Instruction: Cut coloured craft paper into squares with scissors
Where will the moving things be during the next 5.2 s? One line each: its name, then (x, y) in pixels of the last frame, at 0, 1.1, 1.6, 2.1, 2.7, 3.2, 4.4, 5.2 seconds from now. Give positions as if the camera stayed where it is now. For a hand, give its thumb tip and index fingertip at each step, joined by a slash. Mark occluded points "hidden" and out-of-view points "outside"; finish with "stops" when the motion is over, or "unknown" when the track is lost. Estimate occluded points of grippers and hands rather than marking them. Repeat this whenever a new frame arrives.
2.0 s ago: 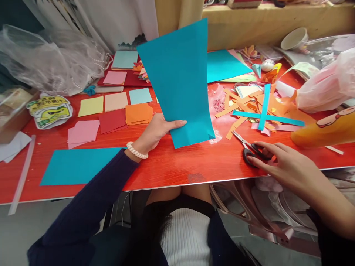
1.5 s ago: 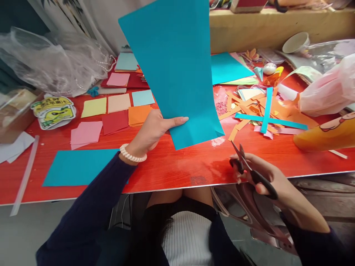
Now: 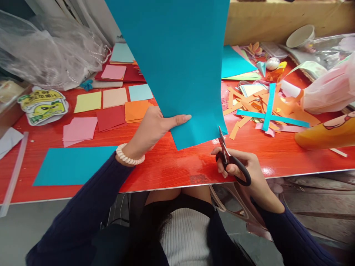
teal paper sheet with diagonal creases: (182, 68) (184, 71) (187, 72) (190, 78) (191, 82) (195, 92) (199, 106) (202, 109)
left hand: (193, 114)/(191, 104) (197, 121)/(188, 108) (196, 121)/(191, 108) (198, 123)/(194, 110) (200, 125)/(195, 116) (203, 130)/(199, 120) (207, 139)/(205, 127) (210, 142)/(203, 131)
right hand: (223, 166)/(213, 156) (217, 161)/(213, 160) (215, 160)/(214, 163) (214, 159)/(212, 160) (215, 158)/(218, 166) (216, 157)/(220, 167) (228, 156)/(219, 165) (226, 153)/(220, 161)

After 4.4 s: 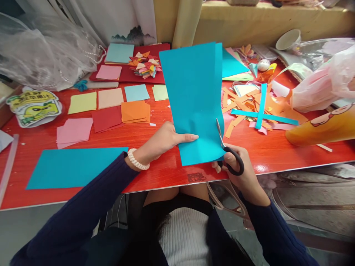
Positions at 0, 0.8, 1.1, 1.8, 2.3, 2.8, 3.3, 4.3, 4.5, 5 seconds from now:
teal paper sheet with diagonal creases: (195, 106) (198, 108) (198, 109) (201, 115) (201, 119) (202, 122) (202, 125) (206, 134) (205, 133) (207, 135)
black-handled scissors: (225, 147) (225, 147) (224, 147) (225, 146) (227, 144) (228, 143) (229, 143) (232, 141) (232, 141) (235, 137)
left hand: (203, 137)/(201, 126) (206, 140)/(199, 130) (204, 140)/(202, 131) (206, 145)/(202, 133) (208, 146)/(207, 133) (209, 148)/(208, 134) (210, 151)/(207, 135) (209, 156)/(210, 140) (209, 157)/(210, 144) (210, 158)/(214, 141)
right hand: (223, 153)/(216, 163) (222, 151)/(216, 159) (218, 151)/(219, 161) (216, 152)/(226, 161) (216, 150)/(223, 158) (214, 149)/(226, 157) (220, 146)/(225, 157) (222, 143)/(224, 155) (221, 142)/(225, 154) (221, 140)/(229, 152)

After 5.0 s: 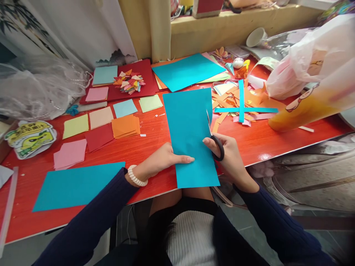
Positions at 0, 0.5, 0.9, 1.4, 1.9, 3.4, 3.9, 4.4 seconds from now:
teal paper sheet with diagonal creases: (191, 138) (193, 140) (193, 140) (193, 141) (194, 142) (131, 96) (147, 103) (166, 112)
black-handled scissors: (213, 136) (216, 132) (219, 127) (221, 121) (220, 117) (161, 154) stops
folded teal paper strip: hidden hidden hidden hidden (218, 160) (197, 138) (245, 77) (250, 94)
left hand: (196, 159)/(199, 142) (198, 161)/(201, 142) (198, 162)/(201, 143) (199, 163)/(202, 146) (199, 163)/(201, 145) (160, 119)/(159, 111) (166, 123)/(164, 113) (177, 135)/(178, 124)
right hand: (200, 141)/(213, 151) (202, 136)/(214, 146) (202, 131)/(219, 142) (204, 125)/(220, 136) (205, 119)/(220, 134) (194, 130)/(189, 124) (244, 69)/(238, 69) (183, 137)/(189, 145)

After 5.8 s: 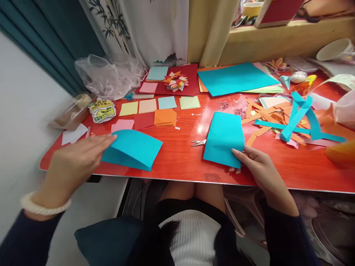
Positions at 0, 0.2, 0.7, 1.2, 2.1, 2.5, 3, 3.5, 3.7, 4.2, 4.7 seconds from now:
teal paper sheet with diagonal creases: (225, 140) (224, 140) (224, 140) (225, 154) (215, 156) (214, 155) (175, 135) (162, 89) (209, 112) (219, 148) (223, 154)
black-handled scissors: (200, 143) (200, 143) (200, 143) (200, 143) (200, 143) (205, 150) (212, 159) (217, 167) (220, 168) (260, 189) (338, 229)
right hand: (233, 152)/(231, 157) (232, 153)/(233, 159) (233, 152)/(230, 153) (224, 175)/(242, 190) (262, 162)/(244, 153) (285, 108)/(257, 106) (219, 154)/(215, 152) (223, 170)/(224, 155) (222, 167)/(223, 159) unknown

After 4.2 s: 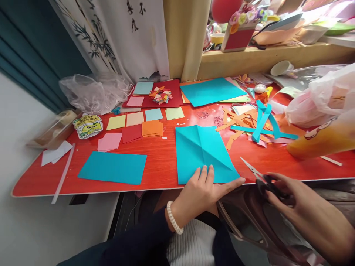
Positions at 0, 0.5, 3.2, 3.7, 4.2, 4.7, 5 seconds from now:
teal paper sheet with diagonal creases: (202, 154) (206, 158) (215, 164) (213, 164) (206, 175) (204, 165) (201, 162)
black-handled scissors: (238, 187) (295, 212) (282, 168) (261, 154) stops
left hand: (225, 191)/(243, 176) (210, 170)/(212, 151) (200, 164)/(211, 150) (198, 161)/(211, 135) (190, 147)/(192, 147) (190, 163)/(190, 156) (187, 158)/(188, 135)

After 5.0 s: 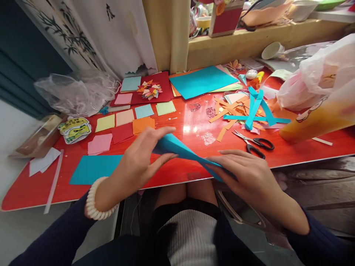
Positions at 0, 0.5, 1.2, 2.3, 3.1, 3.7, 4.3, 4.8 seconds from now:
teal paper sheet with diagonal creases: (191, 157) (185, 178) (193, 169) (189, 173) (195, 178) (190, 177) (190, 172) (190, 174)
left hand: (175, 154)/(174, 129) (177, 160)/(174, 164) (217, 137)/(208, 145) (190, 148)/(188, 146) (190, 166)/(185, 178) (159, 184)/(159, 188) (195, 155)/(189, 164) (166, 177)/(163, 188)
right hand: (214, 162)/(206, 161) (228, 161)/(235, 169) (208, 133)/(215, 140) (202, 137)/(212, 146) (208, 133)/(216, 142) (201, 135)/(209, 144) (209, 133)/(218, 144) (209, 134)/(219, 144)

